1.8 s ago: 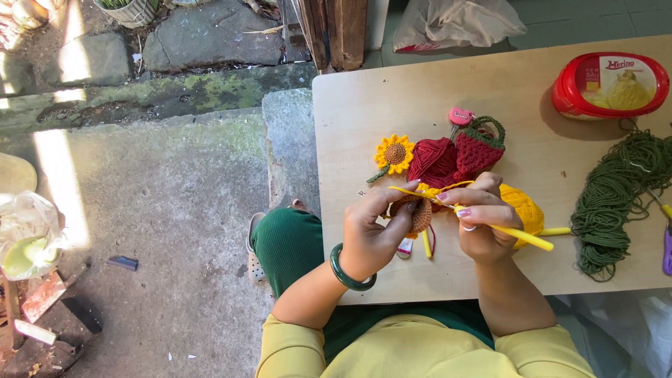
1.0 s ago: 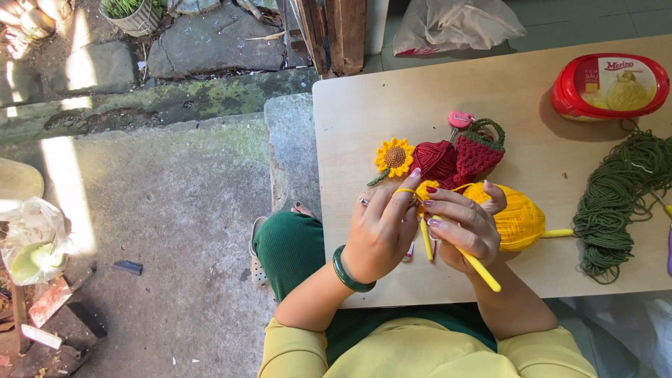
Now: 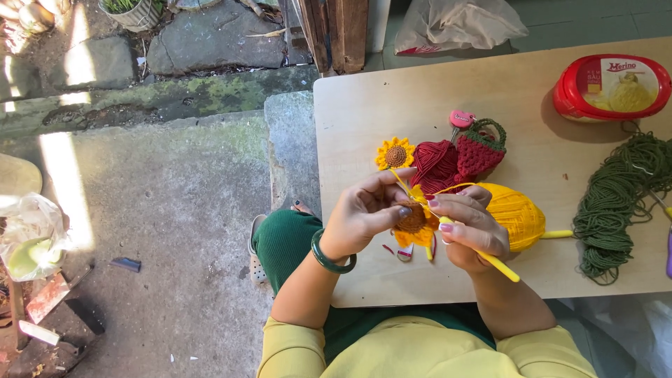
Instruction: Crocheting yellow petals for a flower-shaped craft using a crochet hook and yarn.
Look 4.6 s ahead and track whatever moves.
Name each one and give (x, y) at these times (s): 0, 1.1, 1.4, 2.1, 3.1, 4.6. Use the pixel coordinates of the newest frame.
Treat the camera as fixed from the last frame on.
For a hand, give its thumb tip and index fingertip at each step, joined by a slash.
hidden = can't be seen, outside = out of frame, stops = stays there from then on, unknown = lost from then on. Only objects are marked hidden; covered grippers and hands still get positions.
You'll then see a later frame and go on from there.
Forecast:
yellow-handled crochet hook: (472, 247) (480, 219) (487, 224) (459, 240) (493, 215) (486, 209)
unfinished crochet sunflower: (414, 220) (407, 221) (421, 221) (428, 225) (413, 220) (409, 223)
left hand: (412, 214)/(413, 173) (429, 217)/(432, 188) (430, 215)/(435, 185) (429, 209)/(420, 171) (431, 212)/(424, 180) (425, 218)/(426, 202)
right hand: (439, 241)/(436, 233) (457, 223)/(451, 219) (464, 224)/(454, 218) (439, 227)/(429, 230) (471, 216)/(467, 210) (472, 209)/(459, 206)

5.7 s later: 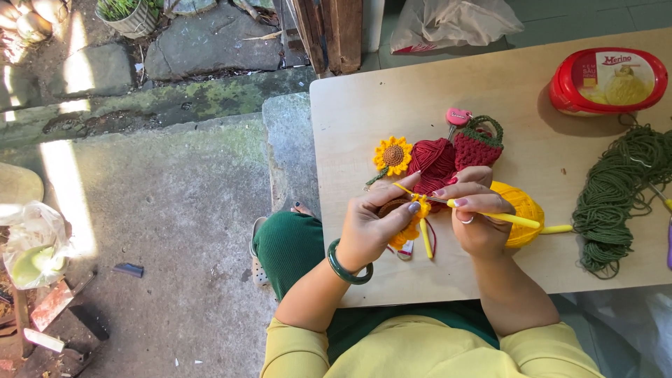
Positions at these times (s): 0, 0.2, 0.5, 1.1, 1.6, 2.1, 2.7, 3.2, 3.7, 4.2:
yellow-handled crochet hook: (485, 212) (488, 209) (494, 203) (465, 178) (443, 151) (415, 136) (410, 142) (398, 139) (425, 145) (447, 176)
unfinished crochet sunflower: (403, 219) (400, 220) (398, 222) (418, 213) (416, 200) (411, 185) (401, 180) (413, 172) (403, 183) (402, 198)
left hand: (421, 209)/(419, 190) (416, 211)/(416, 192) (416, 215)/(420, 192) (428, 199)/(427, 192) (409, 174)/(411, 182) (393, 170)/(399, 175) (386, 169)/(388, 174) (389, 167)/(392, 172) (388, 164)/(392, 162) (418, 192)/(415, 168)
right hand: (462, 217)/(453, 211) (467, 217)/(459, 212) (475, 213)/(466, 211) (443, 181)/(434, 177) (417, 183)/(425, 180) (446, 156)/(429, 158) (440, 157)/(434, 155) (426, 171)/(431, 151) (409, 174)/(414, 154) (435, 176)/(437, 171)

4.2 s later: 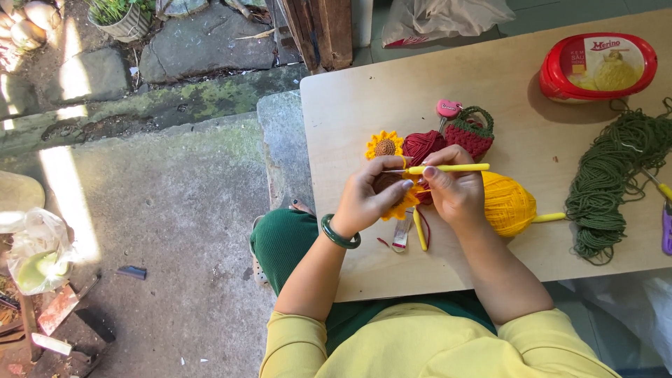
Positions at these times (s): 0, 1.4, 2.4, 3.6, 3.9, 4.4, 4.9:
yellow-handled crochet hook: (441, 169) (448, 220) (447, 204) (443, 218) (455, 202) (469, 196) (446, 205)
unfinished crochet sunflower: (396, 192) (403, 214) (379, 220) (399, 223) (378, 226) (369, 230) (396, 228)
left hand: (411, 186)/(408, 162) (412, 193)/(392, 145) (391, 200)/(372, 144) (408, 199)/(394, 153) (397, 210)/(397, 163) (391, 216)/(402, 176) (418, 217)/(419, 173)
right hand: (428, 169)/(430, 164) (422, 209)/(430, 209) (438, 209)/(436, 197) (426, 217)/(428, 208) (449, 210)/(443, 198) (464, 205)/(452, 198) (419, 208)/(419, 196)

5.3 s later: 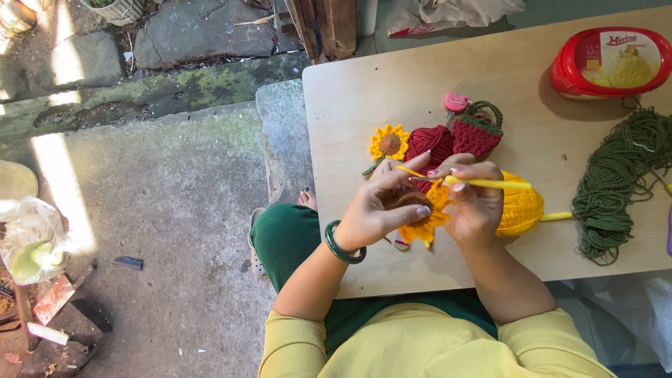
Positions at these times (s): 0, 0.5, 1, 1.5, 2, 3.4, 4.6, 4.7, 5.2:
yellow-handled crochet hook: (479, 183) (473, 170) (490, 182) (488, 189) (485, 204) (489, 178) (461, 230) stops
unfinished crochet sunflower: (419, 210) (422, 201) (407, 198) (407, 197) (414, 194) (418, 208) (399, 189) (399, 191) (403, 198)
left hand: (425, 211)/(423, 160) (426, 196)/(426, 158) (407, 183)/(410, 180) (403, 184)/(406, 183) (415, 188)/(411, 178) (404, 194)/(407, 194) (397, 186)/(395, 179) (398, 188)/(399, 175) (411, 198)/(395, 162)
right hand: (460, 184)/(456, 177) (454, 174)/(453, 171) (455, 188)/(452, 184) (453, 190)/(453, 188) (448, 198)/(449, 195) (471, 188)/(470, 184) (430, 206)/(432, 208) stops

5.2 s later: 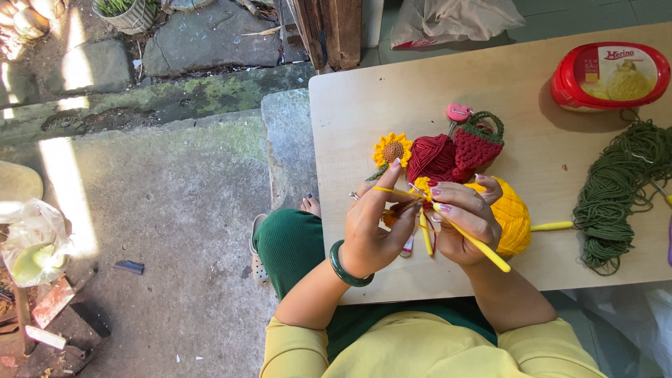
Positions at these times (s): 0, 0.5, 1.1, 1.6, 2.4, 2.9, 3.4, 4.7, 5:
yellow-handled crochet hook: (466, 234) (477, 254) (493, 242) (478, 184) (464, 182) (457, 183) (467, 188) (477, 199) (474, 193)
unfinished crochet sunflower: (407, 204) (435, 223) (413, 216) (400, 201) (399, 206) (390, 210) (388, 220) stops
left hand: (415, 204)/(400, 169) (429, 231)/(408, 153) (405, 207)/(387, 140) (422, 209)/(399, 141) (415, 197)/(384, 130) (412, 212)/(405, 135) (408, 225)/(416, 146) (406, 237)/(436, 163) (407, 234)/(430, 158)
right hand: (434, 211)/(438, 213) (450, 235)/(457, 234) (456, 234)/(447, 223) (463, 188)/(461, 184) (450, 183)/(449, 180) (445, 187)/(442, 181) (451, 196)/(448, 192) (449, 212)/(444, 207) (451, 206)/(445, 201)

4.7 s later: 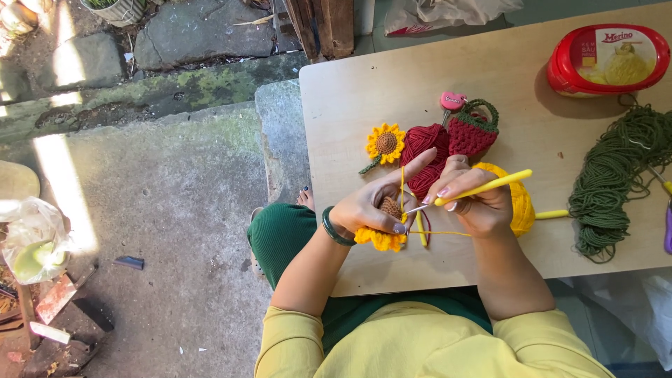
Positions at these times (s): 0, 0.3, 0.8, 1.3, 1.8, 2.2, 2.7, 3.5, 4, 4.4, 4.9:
yellow-handled crochet hook: (472, 191) (470, 186) (458, 182) (460, 204) (465, 154) (465, 157) (481, 142) (467, 142) (480, 142) (472, 169) (475, 176)
unfinished crochet sunflower: (385, 222) (384, 219) (400, 201) (409, 206) (418, 182) (416, 177) (427, 161) (424, 161) (432, 158) (422, 193) (424, 206)
left hand: (401, 231)/(431, 155) (402, 228)/(425, 149) (418, 194)/(388, 124) (417, 205)/(384, 136) (423, 200)/(416, 135) (422, 204)/(422, 143) (394, 164)/(382, 155) (419, 177)/(403, 140) (403, 160)/(395, 136) (386, 179)/(379, 166) (396, 192)/(419, 195)
right hand: (444, 205)/(440, 201) (447, 199)/(441, 194) (441, 182)/(441, 179) (433, 200)/(431, 198) (441, 157)/(437, 152) (438, 160)/(436, 155) (462, 138)/(458, 136) (446, 137)/(445, 136) (460, 138)/(460, 136) (448, 173)/(449, 170) (449, 186)/(447, 182)

